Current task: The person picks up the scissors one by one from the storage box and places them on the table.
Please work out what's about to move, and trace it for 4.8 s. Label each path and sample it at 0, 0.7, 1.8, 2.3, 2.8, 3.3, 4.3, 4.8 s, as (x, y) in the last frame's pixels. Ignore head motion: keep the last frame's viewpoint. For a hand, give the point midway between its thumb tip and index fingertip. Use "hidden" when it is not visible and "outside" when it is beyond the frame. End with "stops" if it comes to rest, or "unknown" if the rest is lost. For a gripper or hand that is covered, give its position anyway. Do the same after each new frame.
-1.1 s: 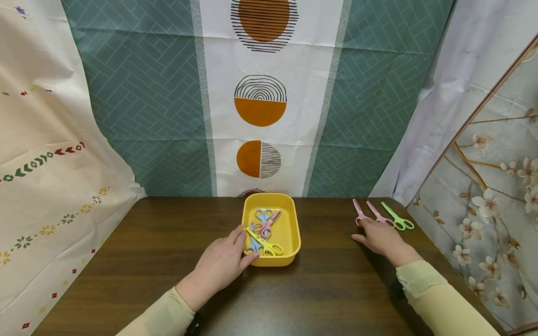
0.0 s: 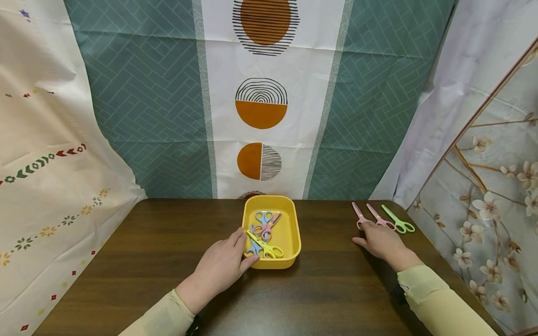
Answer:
right hand: (355, 235) (352, 234) (325, 224) (308, 227) (294, 230) (282, 235) (270, 242) (267, 246)

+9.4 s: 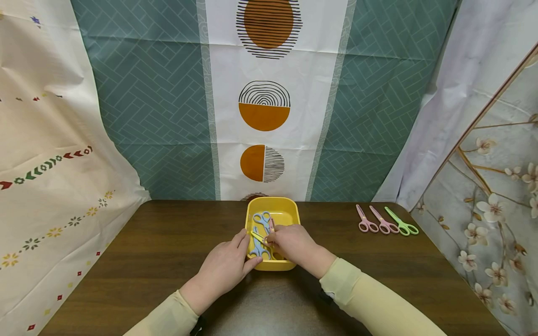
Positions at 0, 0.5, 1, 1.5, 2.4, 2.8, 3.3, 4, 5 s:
pink scissors: (272, 231) (273, 231) (273, 230) (273, 230) (276, 231) (280, 229) (288, 225) (305, 221) (327, 226)
right hand: (266, 247) (267, 246) (266, 245) (266, 240) (270, 235) (277, 233) (286, 229) (305, 224) (327, 228)

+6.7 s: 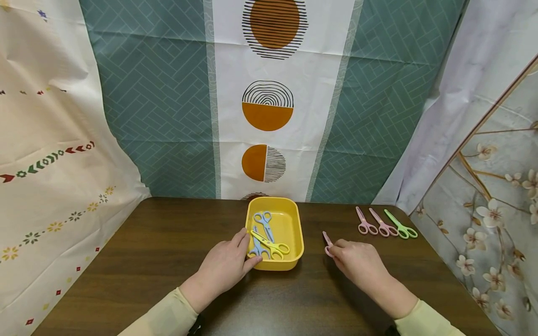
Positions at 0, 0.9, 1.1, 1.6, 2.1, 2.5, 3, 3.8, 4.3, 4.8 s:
pink scissors: (330, 244) (328, 248) (327, 248) (327, 248) (328, 249) (328, 248) (328, 248) (329, 243) (329, 237) (332, 229)
right hand: (329, 255) (325, 266) (326, 265) (326, 265) (323, 268) (321, 272) (320, 274) (320, 267) (323, 260) (326, 252)

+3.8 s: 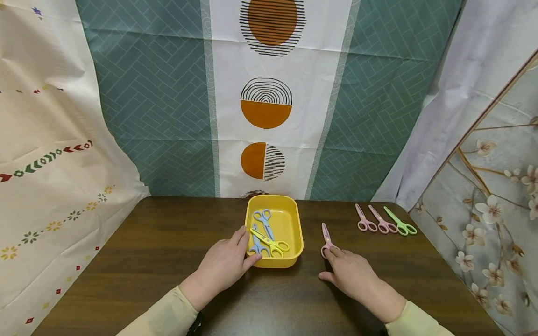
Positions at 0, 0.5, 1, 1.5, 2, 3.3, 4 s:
pink scissors: (328, 241) (328, 234) (332, 227) (335, 221) (340, 217) (347, 217) (347, 218)
right hand: (320, 264) (322, 257) (326, 249) (330, 240) (335, 235) (342, 235) (342, 235)

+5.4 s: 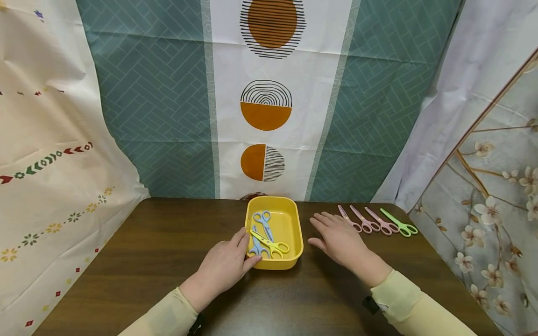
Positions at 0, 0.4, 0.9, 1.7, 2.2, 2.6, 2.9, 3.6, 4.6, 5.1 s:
right hand: (308, 231) (298, 235) (292, 238) (283, 243) (278, 246) (276, 248) (276, 249) (275, 252) (271, 256) (271, 256)

